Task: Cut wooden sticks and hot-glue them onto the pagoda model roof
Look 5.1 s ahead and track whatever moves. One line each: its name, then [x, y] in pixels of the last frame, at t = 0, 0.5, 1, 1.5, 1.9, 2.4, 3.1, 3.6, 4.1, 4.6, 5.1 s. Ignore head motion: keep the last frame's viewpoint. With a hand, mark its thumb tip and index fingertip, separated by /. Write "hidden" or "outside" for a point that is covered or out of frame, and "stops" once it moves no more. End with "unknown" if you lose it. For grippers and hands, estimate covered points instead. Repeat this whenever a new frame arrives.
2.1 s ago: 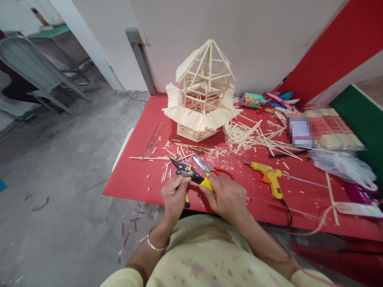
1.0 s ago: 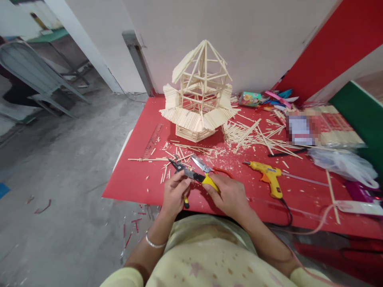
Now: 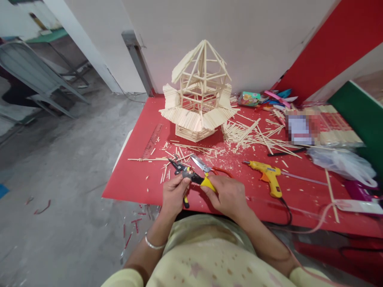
yellow utility knife: [206, 183] [207, 183] [207, 182] [206, 183] [206, 183] [206, 182] [206, 182] [205, 183] [219, 166] [218, 153] [222, 154]
short wooden stick: [185, 178] [185, 177] [185, 177] [185, 177] [185, 177] [185, 177] [186, 177] [186, 176] [190, 169] [197, 132] [201, 96]
left hand: [189, 177]/[191, 175] [191, 178]/[191, 173] [190, 178]/[192, 178] [190, 177]/[192, 174] [190, 177]/[193, 177] [190, 177]/[192, 180] [192, 178]/[192, 182] [191, 176]/[193, 172] [193, 173]/[193, 169] [201, 133]/[200, 135] [202, 100]/[201, 108]
right hand: [205, 187]/[208, 179] [205, 187]/[208, 181] [205, 187]/[209, 180] [204, 187]/[208, 181] [204, 187]/[207, 181] [205, 186]/[208, 179] [206, 187]/[211, 175] [205, 187]/[207, 183] [222, 171]/[225, 161] [224, 144]/[220, 143] [205, 76]/[203, 89]

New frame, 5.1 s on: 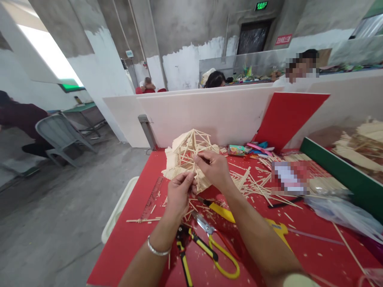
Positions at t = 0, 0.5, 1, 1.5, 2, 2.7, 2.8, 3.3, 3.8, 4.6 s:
yellow utility knife: [220, 210] [220, 210] [220, 210] [220, 210] [220, 210] [220, 210] [220, 210] [216, 209] [215, 231] [215, 232]
short wooden stick: [194, 167] [190, 152] [190, 151] [191, 150] [198, 174] [193, 218] [193, 219] [193, 218] [192, 225] [193, 225]
left hand: [195, 173]/[195, 175] [191, 159]/[191, 163] [191, 156]/[191, 161] [191, 157]/[191, 159] [199, 183]/[197, 185] [196, 222]/[196, 216] [196, 223]/[196, 218] [196, 222]/[196, 217] [199, 226]/[198, 225] [200, 225]/[198, 230]
right hand: [195, 156]/[195, 161] [196, 142]/[198, 140] [193, 141]/[197, 144] [193, 142]/[196, 142] [201, 162]/[200, 160] [222, 244]/[218, 236] [221, 248]/[217, 237] [221, 215]/[218, 204] [218, 239]/[214, 221] [222, 241]/[216, 223]

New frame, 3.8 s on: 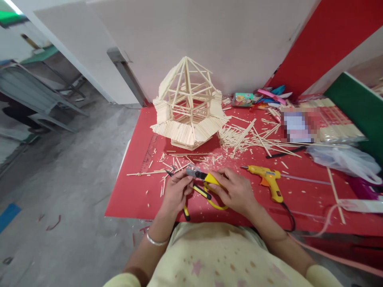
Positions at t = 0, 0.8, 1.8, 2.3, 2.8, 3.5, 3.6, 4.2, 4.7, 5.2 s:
left hand: [194, 177]/[193, 175] [195, 176]/[194, 179] [194, 177]/[193, 181] [194, 176]/[192, 175] [193, 177]/[193, 179] [191, 179]/[191, 184] stops

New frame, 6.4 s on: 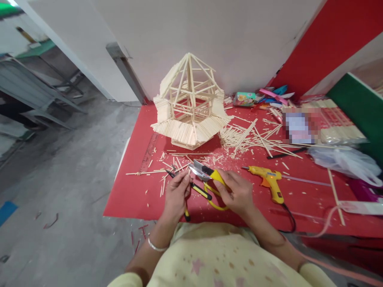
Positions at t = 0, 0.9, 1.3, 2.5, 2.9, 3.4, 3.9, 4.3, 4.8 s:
yellow utility knife: [215, 176] [207, 182] [208, 181] [218, 157] stops
short wooden stick: [188, 173] [185, 178] [186, 178] [185, 100] [185, 92] [184, 89] [183, 89] [180, 91] [178, 93]
left hand: [190, 176]/[189, 171] [191, 178]/[191, 180] [191, 179]/[191, 178] [188, 110]/[189, 115] [186, 101]/[188, 107] [186, 100]/[186, 107] [185, 99]/[184, 106] [182, 98]/[181, 104] [174, 99]/[178, 103]
right hand: [217, 184]/[215, 170] [210, 189]/[207, 176] [212, 187]/[210, 175] [190, 84]/[194, 79] [188, 78]/[195, 80] [185, 76]/[192, 77] [183, 75]/[191, 77] stops

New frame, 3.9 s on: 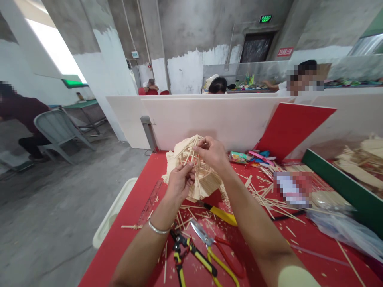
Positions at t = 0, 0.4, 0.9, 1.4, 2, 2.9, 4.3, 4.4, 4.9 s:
short wooden stick: [193, 155] [191, 155] [189, 156] [190, 155] [189, 155] [204, 221] [193, 252] [193, 252] [189, 252]
left hand: [195, 162]/[193, 165] [192, 161]/[191, 164] [186, 160]/[188, 163] [188, 160]/[189, 162] [191, 159]/[190, 162] [201, 232]/[200, 234] [195, 253]/[196, 248] [195, 253]/[196, 249] [191, 253]/[193, 251]
right hand: [194, 147]/[199, 148] [193, 147]/[198, 147] [193, 147]/[197, 148] [193, 147]/[197, 148] [193, 147]/[197, 148] [208, 211]/[204, 209] [220, 261]/[216, 249] [218, 261]/[215, 253] [207, 268]/[203, 256]

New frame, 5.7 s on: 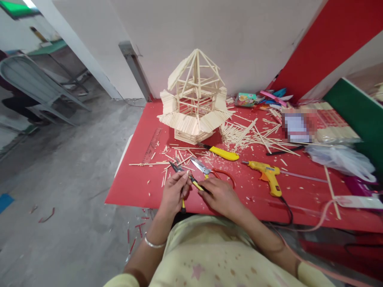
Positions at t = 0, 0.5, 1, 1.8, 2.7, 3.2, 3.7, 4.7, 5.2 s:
yellow utility knife: [221, 152] [221, 152] [221, 152] [208, 176] stops
right hand: [202, 190]/[198, 186] [205, 183]/[202, 182] [211, 173]/[209, 167] [209, 183]/[206, 170] stops

